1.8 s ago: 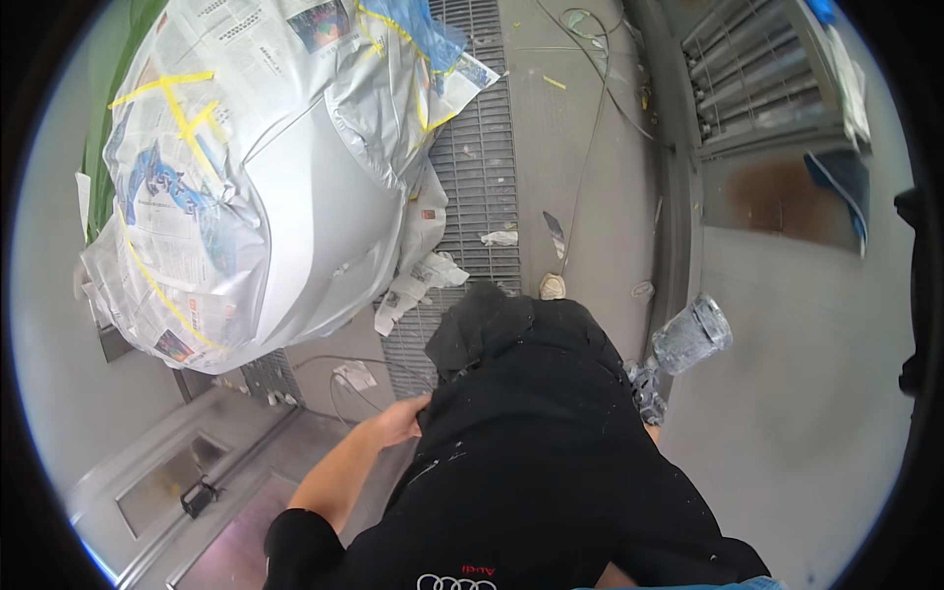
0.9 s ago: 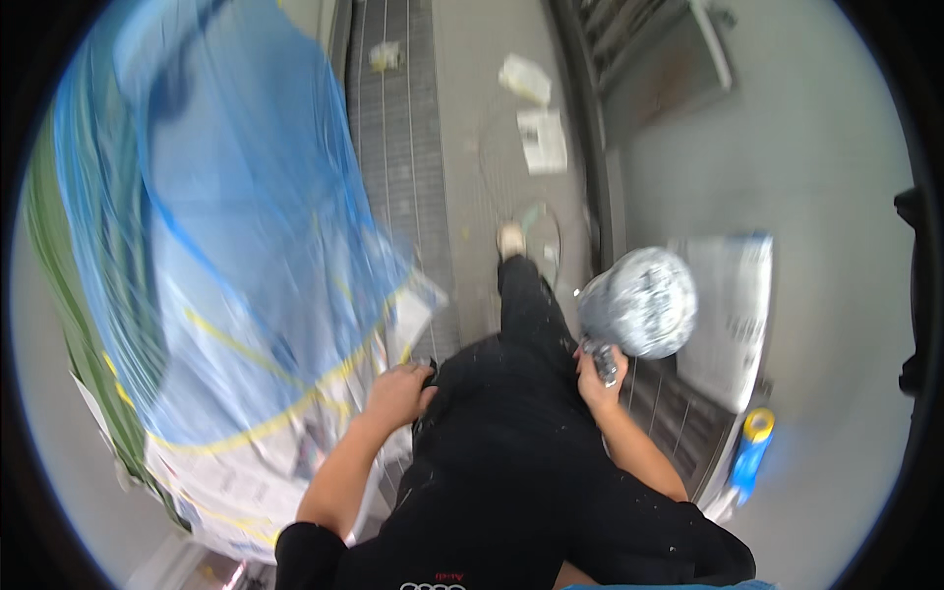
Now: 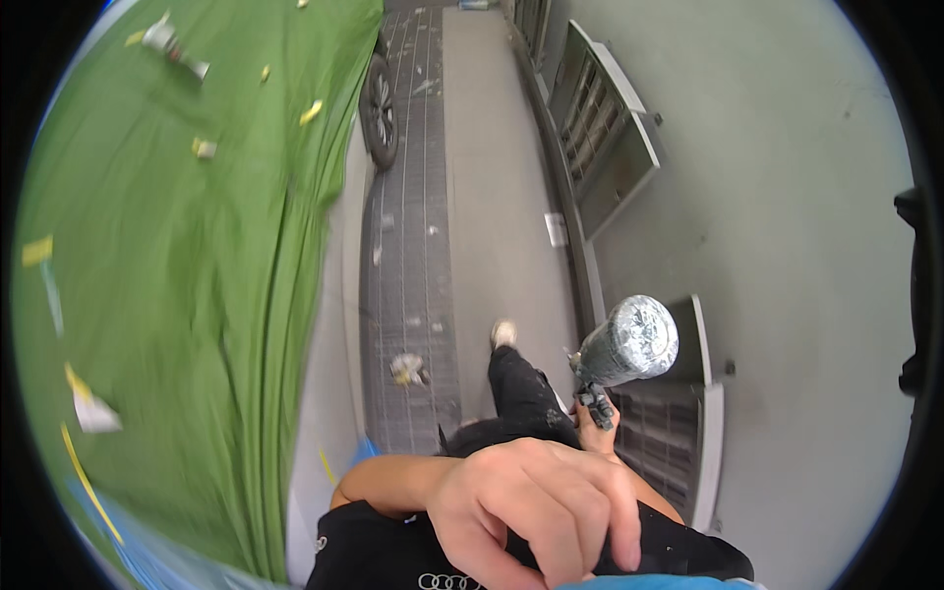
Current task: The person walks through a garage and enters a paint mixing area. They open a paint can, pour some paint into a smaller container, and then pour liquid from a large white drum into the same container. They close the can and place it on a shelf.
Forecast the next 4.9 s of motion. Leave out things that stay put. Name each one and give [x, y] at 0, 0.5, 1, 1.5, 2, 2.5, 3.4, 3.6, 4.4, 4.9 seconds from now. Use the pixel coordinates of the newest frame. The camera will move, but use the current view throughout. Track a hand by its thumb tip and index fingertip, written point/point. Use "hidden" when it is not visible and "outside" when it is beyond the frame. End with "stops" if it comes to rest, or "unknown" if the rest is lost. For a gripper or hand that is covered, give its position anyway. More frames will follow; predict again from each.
paint spray gun with cup: [619, 354] [535, 93] [497, 15] outside outside outside outside outside outside outside
round gray spray cup lid: [645, 335] [545, 81] [498, 12] outside outside outside outside outside outside outside
left hand: outside [505, 25]/[511, 17] [491, 10]/[479, 3] outside outside outside outside outside outside outside
right hand: [578, 401]/[579, 399] [520, 126]/[520, 128] [486, 40]/[488, 34] outside outside outside outside outside outside outside

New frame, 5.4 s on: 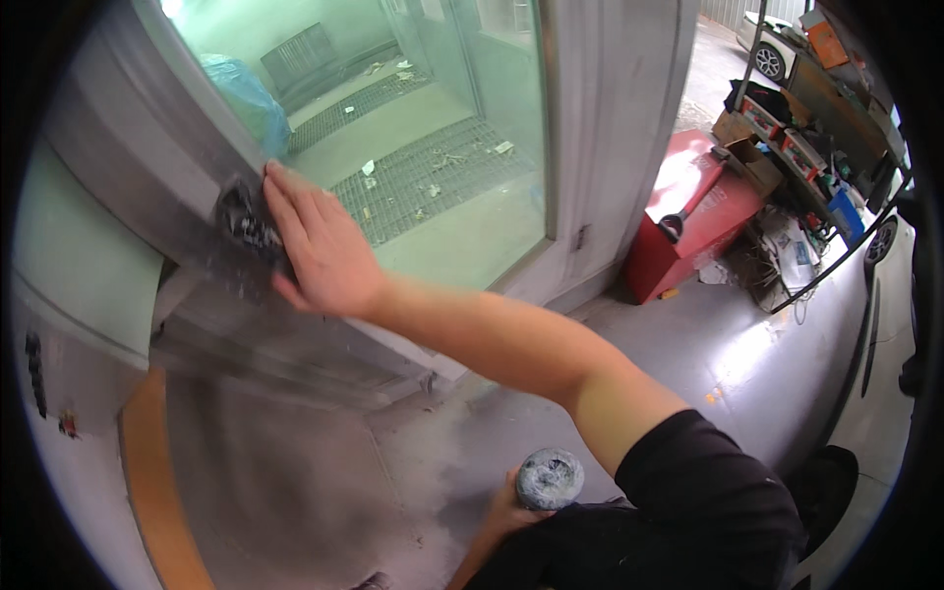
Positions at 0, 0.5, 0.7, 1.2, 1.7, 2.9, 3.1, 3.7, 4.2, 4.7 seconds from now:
paint spray gun with cup: [547, 482] [503, 462] [586, 442] [791, 399] [870, 358] [890, 220] [886, 197] [867, 149] [839, 113] [802, 75]
round gray spray cup lid: [550, 478] [504, 459] [585, 437] [792, 398] [871, 359] [890, 221] [886, 197] [870, 150] [842, 113] [805, 74]
gray metal door with window: [383, 170] [392, 123] [392, 123] [392, 123] [392, 123] hidden hidden hidden hidden hidden
left hand: [552, 511]/[531, 466] [533, 485]/[517, 457] [611, 474]/[603, 442] [786, 425]/[791, 398] [867, 364]/[871, 340] [887, 233]/[883, 222] [885, 208]/[880, 199] [869, 159]/[864, 148] [843, 119]/[837, 114] [805, 80]/[800, 76]
right hand: [278, 265]/[276, 176] [354, 261]/[359, 212] [638, 367]/[638, 372] [782, 528]/[777, 531] [802, 458]/[795, 465] [894, 216]/[894, 212] [890, 194]/[889, 187] [871, 150]/[868, 141] [844, 112]/[839, 106] [806, 73]/[804, 70]

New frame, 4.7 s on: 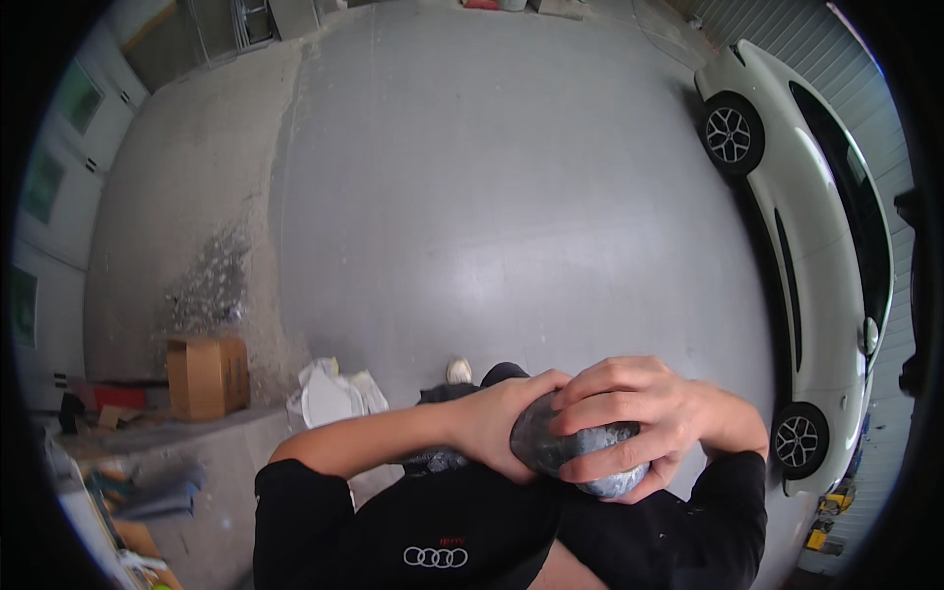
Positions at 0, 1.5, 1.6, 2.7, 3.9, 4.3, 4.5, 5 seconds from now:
paint spray gun with cup: [549, 437] outside outside outside outside outside outside outside
round gray spray cup lid: [605, 457] outside outside outside outside outside outside outside
left hand: [540, 477]/[579, 390] outside outside outside outside outside outside outside
right hand: [602, 483]/[569, 468] outside outside outside outside outside outside outside

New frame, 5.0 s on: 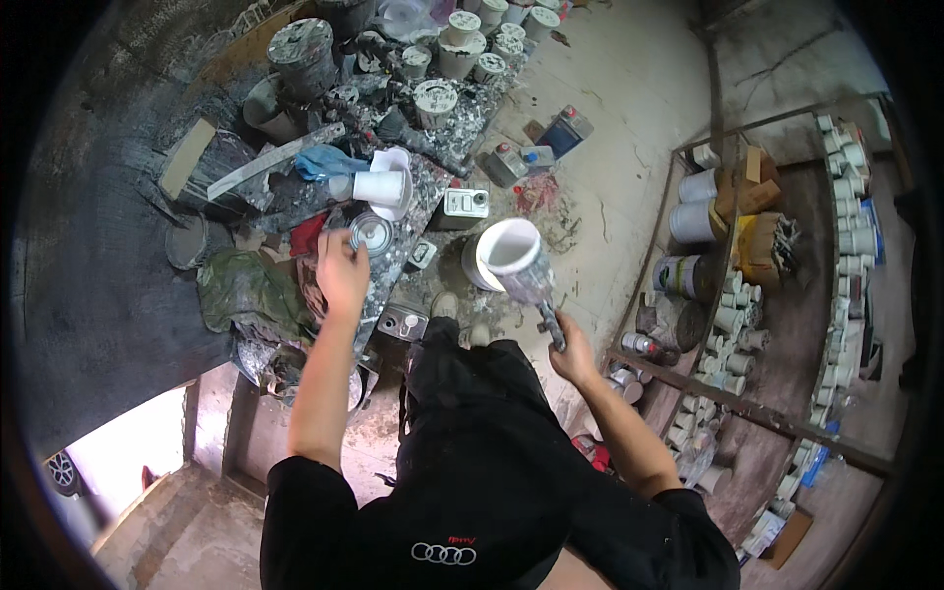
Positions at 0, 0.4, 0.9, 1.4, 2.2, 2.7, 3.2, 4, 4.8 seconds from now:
paint spray gun with cup: [521, 268] [470, 170] [458, 155] [434, 153] [404, 148] [392, 156] [382, 151] [428, 161] [258, 157]
small white plastic cup: [379, 187] [373, 182] [341, 222] [341, 120] [202, 202] [156, 221] [180, 202] [249, 309] [284, 354]
left hand: [361, 246]/[350, 231] [364, 195]/[374, 172] [336, 241]/[314, 216] [328, 133]/[326, 125] [194, 223]/[217, 189] [159, 239]/[170, 196] [179, 219]/[197, 187] [242, 323]/[255, 296] [279, 376]/[288, 348]
right hand: [556, 340]/[549, 312] [541, 240]/[531, 207] [534, 188]/[521, 165] [538, 142]/[526, 122] [520, 113]/[513, 98] [508, 106]/[500, 89] [503, 102]/[501, 88] [548, 172]/[545, 143] [325, 223]/[321, 198]

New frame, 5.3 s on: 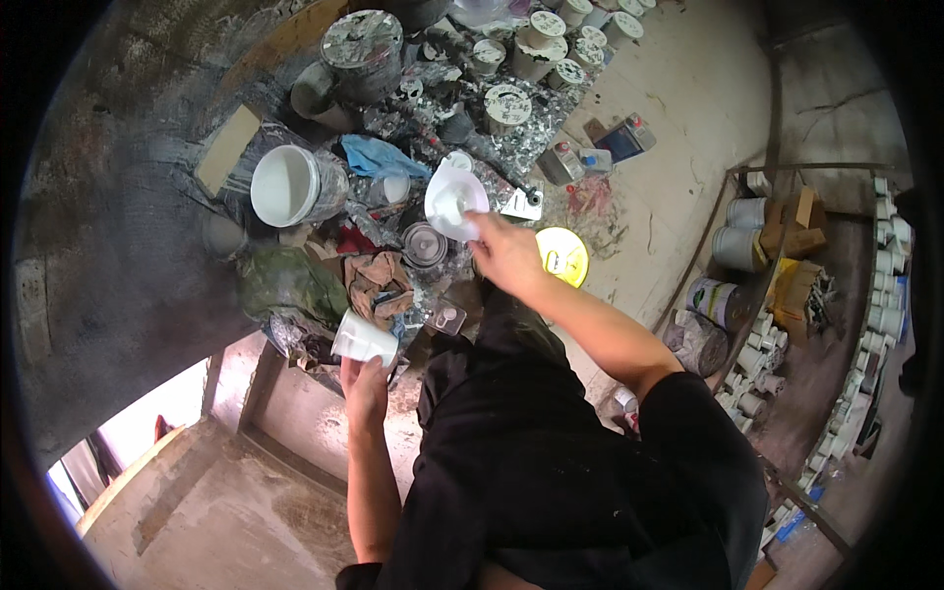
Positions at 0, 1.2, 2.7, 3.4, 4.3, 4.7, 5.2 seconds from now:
paint spray gun with cup: [302, 187] [302, 187] [302, 187] [302, 187] [302, 187] [298, 207] [336, 291]
small white plastic cup: [364, 339] hidden [452, 226] [475, 199] [559, 124] [539, 111] [539, 111]
white paper cone strainer: [456, 201] [502, 218] hidden hidden hidden hidden hidden
small round white lid: [457, 161] [457, 161] [461, 183] [473, 190] [561, 121] [539, 106] [539, 106]
left hand: [375, 357]/[361, 327] [508, 249]/[486, 203] [471, 223]/[436, 221] [504, 206]/[465, 176] [520, 231]/[474, 203] [380, 213]/[350, 227] [391, 310]/[382, 303]
right hand: [468, 247]/[460, 215] [510, 249]/[528, 190] [481, 197]/[455, 160] [486, 230]/[449, 160] [550, 141]/[561, 91] [550, 177]/[573, 145] [551, 303]/[550, 305]

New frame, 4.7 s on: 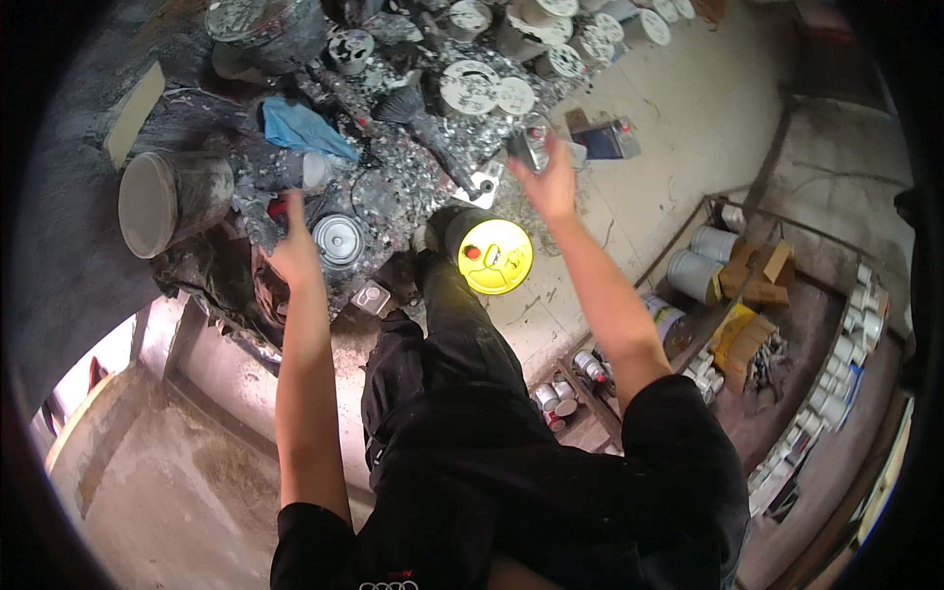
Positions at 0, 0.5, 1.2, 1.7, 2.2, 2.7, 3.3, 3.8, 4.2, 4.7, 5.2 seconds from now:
paint spray gun with cup: [192, 199] [224, 308] [393, 346] [408, 342] [414, 317] [416, 333] [418, 339] [399, 373] stops
large white drum with yellow top: [487, 251] [487, 251] [487, 251] [487, 251] [490, 251] [494, 248] [480, 275] [447, 327] [446, 333] [454, 317] [466, 311]
small red drum cap: [472, 252] [472, 252] [472, 253] [471, 235] [471, 193] stops
left hand: [296, 195]/[266, 202] [296, 308]/[288, 298] [395, 386]/[393, 376] [413, 381]/[410, 377] [416, 364]/[410, 352] [421, 380]/[413, 363] [424, 371]/[413, 356] [418, 391]/[408, 375] [419, 387]/[411, 374] [418, 381]/[412, 369] [414, 379]/[407, 366]
right hand: [507, 175]/[545, 143] [484, 297]/[482, 299] [481, 257]/[492, 252] [469, 239]/[486, 232] [486, 232]/[491, 241] [503, 237]/[505, 242] [497, 270]/[497, 284] [439, 339]/[443, 353] [426, 353]/[431, 364] [425, 347]/[427, 354] [431, 355]/[432, 343]

